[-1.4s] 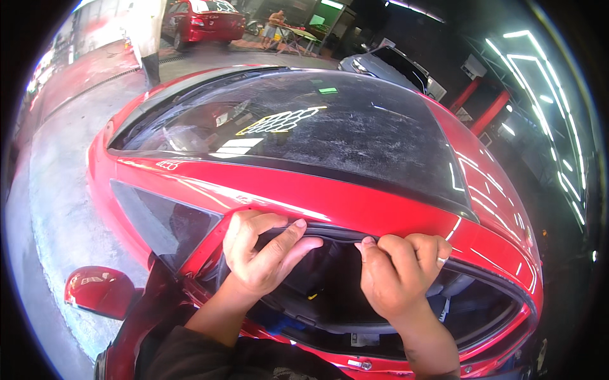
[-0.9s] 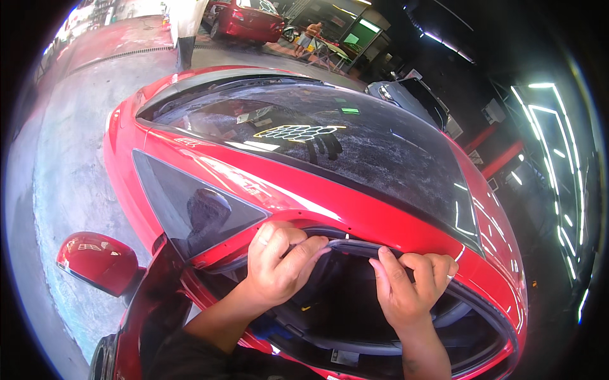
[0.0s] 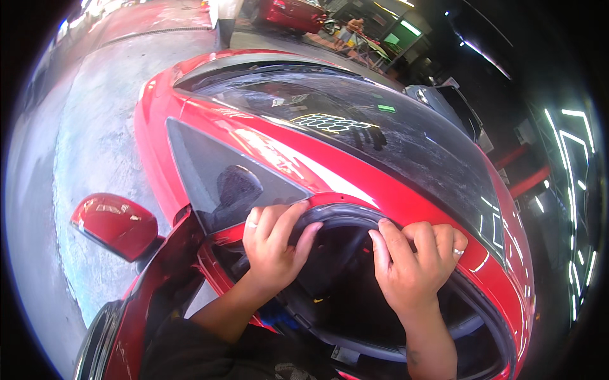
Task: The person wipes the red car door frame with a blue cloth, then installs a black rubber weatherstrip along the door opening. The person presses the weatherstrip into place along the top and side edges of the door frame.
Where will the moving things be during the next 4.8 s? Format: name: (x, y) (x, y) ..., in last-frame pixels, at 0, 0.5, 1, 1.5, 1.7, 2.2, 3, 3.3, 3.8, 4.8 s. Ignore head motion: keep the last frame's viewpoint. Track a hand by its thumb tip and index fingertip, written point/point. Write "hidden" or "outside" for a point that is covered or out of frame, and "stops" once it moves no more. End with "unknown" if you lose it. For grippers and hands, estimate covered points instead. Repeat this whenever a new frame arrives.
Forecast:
black rubber weatherstrip: (344, 214) (338, 210) (332, 205) (313, 207) (318, 211) (315, 209) (285, 213) (283, 217) stops
left hand: (317, 226)/(308, 208) (315, 226)/(309, 222) (321, 218)/(313, 205) (287, 229)/(276, 220) (288, 237)/(289, 237) (286, 226)/(285, 219) (266, 226)/(256, 225) (256, 241)/(249, 232) (269, 239)/(255, 231) (258, 229)/(251, 227)
right hand: (380, 231)/(384, 226) (367, 220)/(360, 210) (352, 215)/(351, 209) (349, 213)/(355, 212) (353, 215)/(347, 203) (350, 222)/(340, 210) (313, 229)/(307, 210) (309, 230)/(299, 215) (305, 227)/(291, 218) (301, 227)/(294, 220)

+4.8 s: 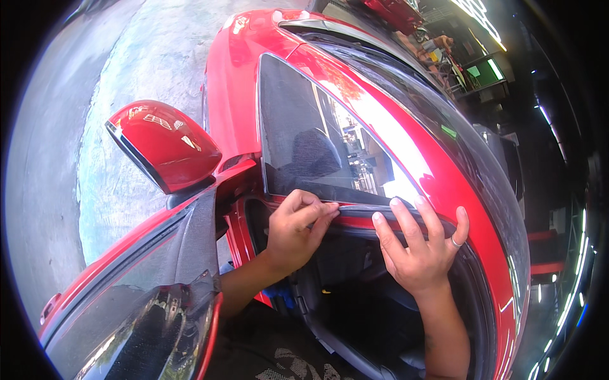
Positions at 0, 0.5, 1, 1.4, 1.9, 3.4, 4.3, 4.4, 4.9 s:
black rubber weatherstrip: (366, 211) (358, 206) (342, 204) (345, 204) (348, 206) (329, 204) (369, 207) stops
left hand: (335, 212)/(331, 207) (327, 203)/(311, 200) (289, 217)/(284, 210) (291, 212)/(294, 207) (291, 202)/(282, 201) (274, 212)/(271, 210) (274, 199)/(267, 193) (274, 198)/(264, 189) (266, 200)/(253, 188)
right hand: (385, 229)/(383, 220) (380, 221)/(379, 214) (375, 220)/(375, 208) (377, 222)/(377, 209) (377, 223)/(378, 213) (326, 220)/(319, 206) (305, 218)/(303, 200) (305, 219)/(303, 201) (322, 259)/(319, 244)

